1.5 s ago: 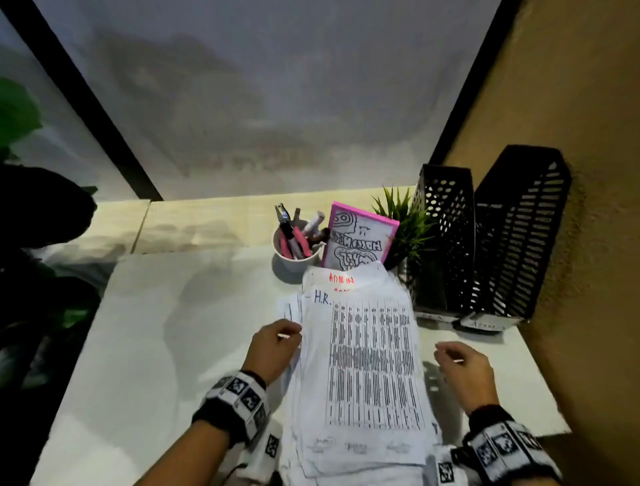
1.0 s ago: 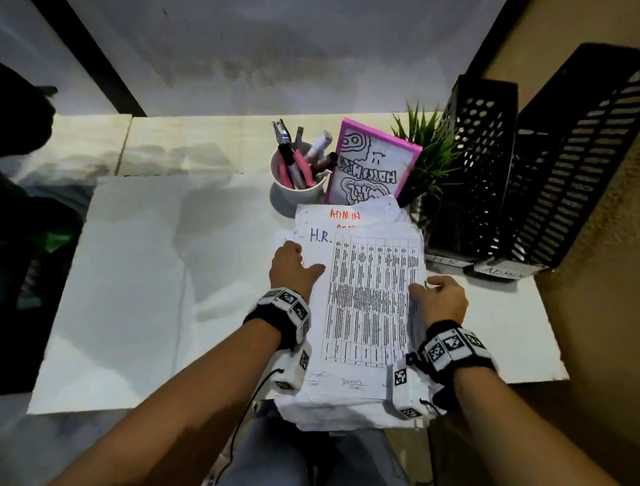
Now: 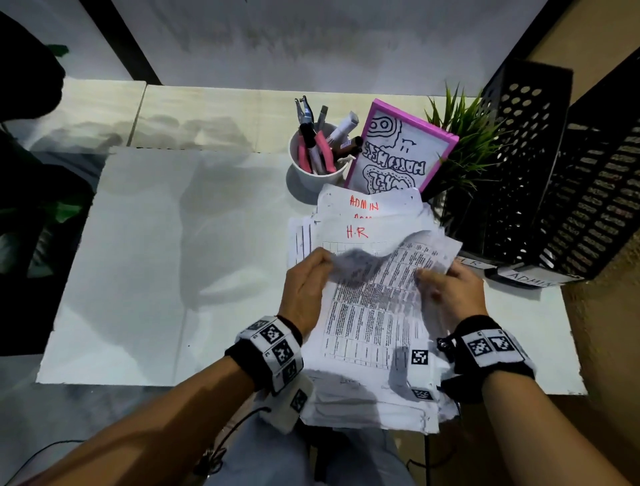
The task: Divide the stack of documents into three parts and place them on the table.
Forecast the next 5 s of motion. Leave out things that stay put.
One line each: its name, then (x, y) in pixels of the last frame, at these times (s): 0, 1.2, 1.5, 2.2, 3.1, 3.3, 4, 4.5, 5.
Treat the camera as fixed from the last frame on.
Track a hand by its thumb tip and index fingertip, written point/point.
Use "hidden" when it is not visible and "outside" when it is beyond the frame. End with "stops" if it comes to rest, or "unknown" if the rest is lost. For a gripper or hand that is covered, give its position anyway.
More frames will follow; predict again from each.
sheets marked H.R. in blue: (378, 306) (385, 308) (369, 287) (154, 256) stops
sheets marked ADMIN in red: hidden hidden hidden (380, 297) (381, 301) (382, 301) (390, 305) (406, 309) (413, 320)
left hand: (333, 263)/(342, 274) (326, 245)/(332, 246) (317, 275)/(294, 255) (91, 253)/(84, 241) (332, 260)/(318, 245) (312, 239)/(319, 232) (326, 231)/(330, 226) (354, 264)/(361, 266) (328, 253)/(319, 249)
right hand: (418, 275)/(424, 265) (430, 292)/(433, 272) (423, 265)/(441, 242) (401, 287)/(431, 284) (437, 280)/(441, 277) (445, 284)/(438, 274) (436, 291)/(439, 280) (439, 289)/(450, 274) (461, 294)/(469, 291)

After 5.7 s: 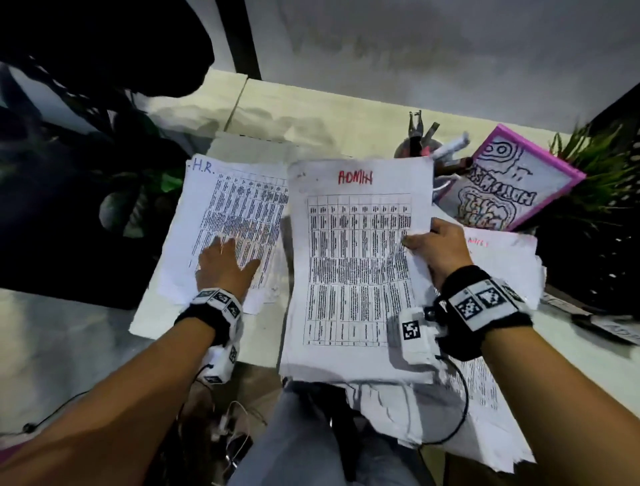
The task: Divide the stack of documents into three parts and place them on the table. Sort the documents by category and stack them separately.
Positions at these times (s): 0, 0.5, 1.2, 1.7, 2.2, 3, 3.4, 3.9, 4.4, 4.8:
sheets marked H.R. in blue: (228, 228) (213, 222) (213, 225) (214, 227) (214, 227) (214, 227) (214, 227) (214, 227) hidden hidden
sheets marked ADMIN in red: (360, 269) (322, 252) stops
sheets marked H.R in red: (490, 346) (490, 346) (490, 346) (490, 346) (497, 332) (499, 342) (496, 355) (447, 296) (210, 237) (220, 240)
left hand: (256, 260)/(229, 239) (287, 254)/(273, 227) (288, 254)/(257, 236) (427, 258)/(419, 260) (406, 248)/(409, 243) (426, 277)/(432, 282) (422, 294)/(438, 297) (370, 274)/(374, 254) (148, 221)/(154, 218) (168, 226)/(158, 218)
right hand: (400, 245)/(400, 230) (366, 228)/(371, 221) (527, 308)/(551, 313) (513, 311)/(518, 319) (541, 327)/(549, 316) (540, 333)/(556, 317) (545, 342)/(558, 340) (498, 270)/(508, 260) (455, 281)/(461, 280) (510, 306)/(530, 306)

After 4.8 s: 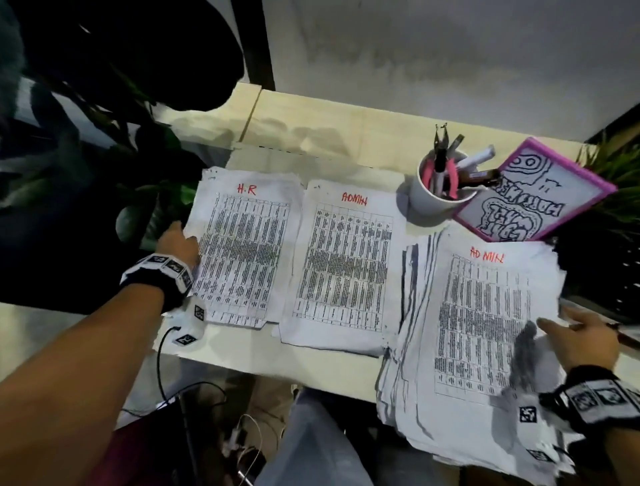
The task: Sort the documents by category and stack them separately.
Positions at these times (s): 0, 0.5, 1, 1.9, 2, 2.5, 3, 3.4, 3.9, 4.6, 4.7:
sheets marked H.R in red: (241, 253) (222, 246) stops
sheets marked ADMIN in red: (483, 326) (483, 326) (488, 329) (519, 348) (521, 348) (534, 350) (546, 347) (472, 302) (342, 261) (368, 272) (373, 273)
sheets marked H.R in red: hidden hidden hidden hidden hidden (515, 262) (515, 262) (515, 262) (515, 262) (538, 345) (539, 343)
left hand: (190, 239)/(180, 231) (423, 254)/(421, 247) (440, 270)/(438, 269) (455, 263)/(428, 251) (442, 263)/(429, 252) (460, 274)/(467, 274) (509, 297)/(479, 289) (407, 270)/(399, 259) (301, 246)/(293, 242) (353, 256)/(326, 223) (390, 250)/(383, 227)
right hand: (540, 317)/(559, 316) (535, 322)/(555, 317) (542, 321)/(556, 320) (584, 342)/(595, 330) (573, 341)/(595, 331) (570, 340)/(585, 315) (589, 328)/(602, 317) (521, 279)/(520, 272) (525, 322)/(558, 324) (566, 327)/(564, 313) (566, 326)/(563, 308)

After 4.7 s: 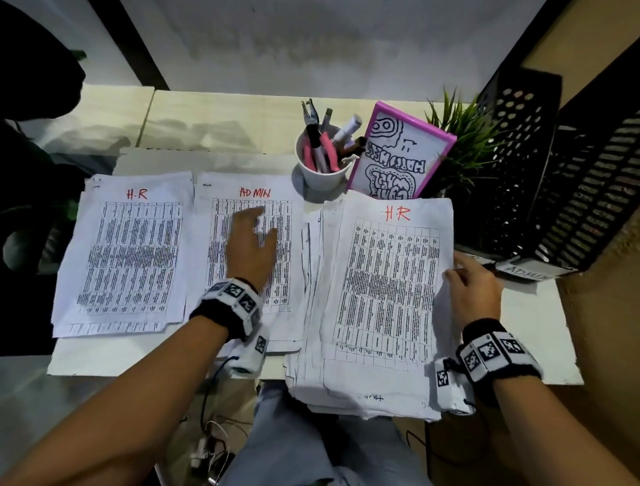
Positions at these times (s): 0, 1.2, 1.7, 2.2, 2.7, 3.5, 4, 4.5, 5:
sheets marked H.R in red: (387, 291) (400, 321) (394, 315) (380, 298) (391, 311) (210, 234) (129, 261) (121, 261) (121, 261)
sheets marked ADMIN in red: hidden hidden hidden (350, 214) (350, 214) (350, 214) (350, 214) (364, 283) (392, 281)
left hand: (272, 230)/(262, 209) (335, 238)/(318, 233) (321, 240)/(317, 228) (321, 240)/(324, 229) (342, 250)/(344, 259) (155, 227)/(151, 213) (68, 266)/(68, 239) (205, 230)/(209, 211) (360, 240)/(336, 213)
right hand: (448, 272)/(444, 256) (455, 282)/(444, 290) (451, 291)/(446, 288) (439, 294)/(437, 272) (436, 281)/(452, 256) (413, 264)/(434, 253) (399, 284)/(443, 275) (425, 274)/(435, 287) (449, 281)/(446, 270)

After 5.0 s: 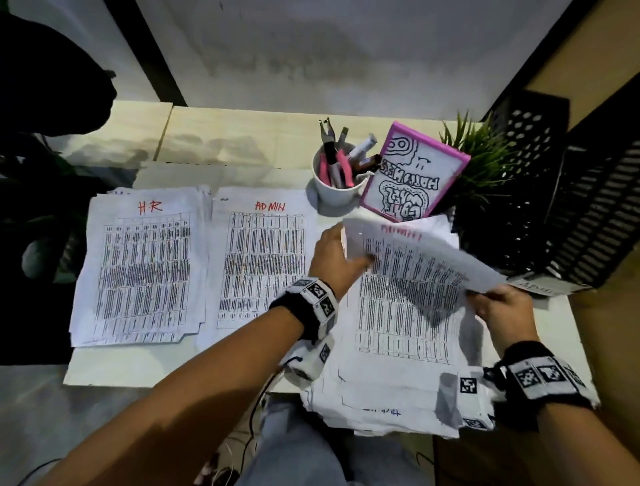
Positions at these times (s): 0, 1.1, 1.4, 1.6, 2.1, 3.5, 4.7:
sheets marked ADMIN in red: (412, 296) (420, 318) (418, 315) (421, 301) (376, 268) (238, 256) (261, 264)
sheets marked H.R and b: hidden hidden (401, 250) (401, 250) (401, 250) (401, 250) (412, 312)
left hand: (377, 254)/(351, 228) (349, 260)/(351, 254) (359, 274)/(376, 274) (366, 266)/(371, 274) (326, 257)/(307, 248) (207, 272)/(196, 241) (346, 265)/(355, 262)
right hand: (463, 295)/(461, 284) (461, 308)/(460, 297) (459, 302)/(467, 277) (461, 291)/(465, 278) (422, 246)/(423, 237) (443, 309)/(462, 298) (472, 294)/(466, 280)

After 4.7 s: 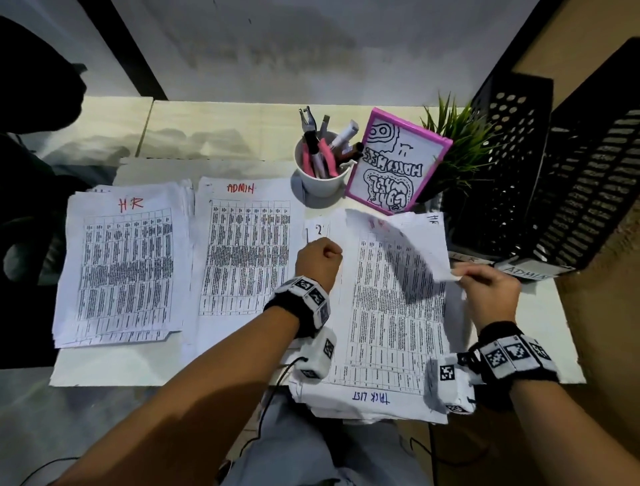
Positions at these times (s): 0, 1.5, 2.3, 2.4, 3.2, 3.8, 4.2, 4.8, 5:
sheets marked H.R and b: (395, 301) (411, 312) (259, 255) (196, 255) (137, 269) (124, 274) stops
sheets marked ADMIN in red: hidden (371, 312) (371, 312) (371, 312) (371, 312) (399, 292) (397, 304) (394, 323) (385, 319)
left hand: (331, 256)/(340, 253) (343, 249)/(332, 251) (217, 246)/(215, 240) (148, 250)/(140, 245) (95, 263)/(66, 257) (331, 251)/(334, 238) (351, 267)/(316, 241) (326, 250)/(324, 242) (321, 248)/(328, 243)
right hand: (458, 281)/(450, 267) (468, 296)/(464, 285) (396, 241)/(398, 242) (408, 252)/(418, 253) (429, 275)/(442, 283) (466, 276)/(456, 260) unknown

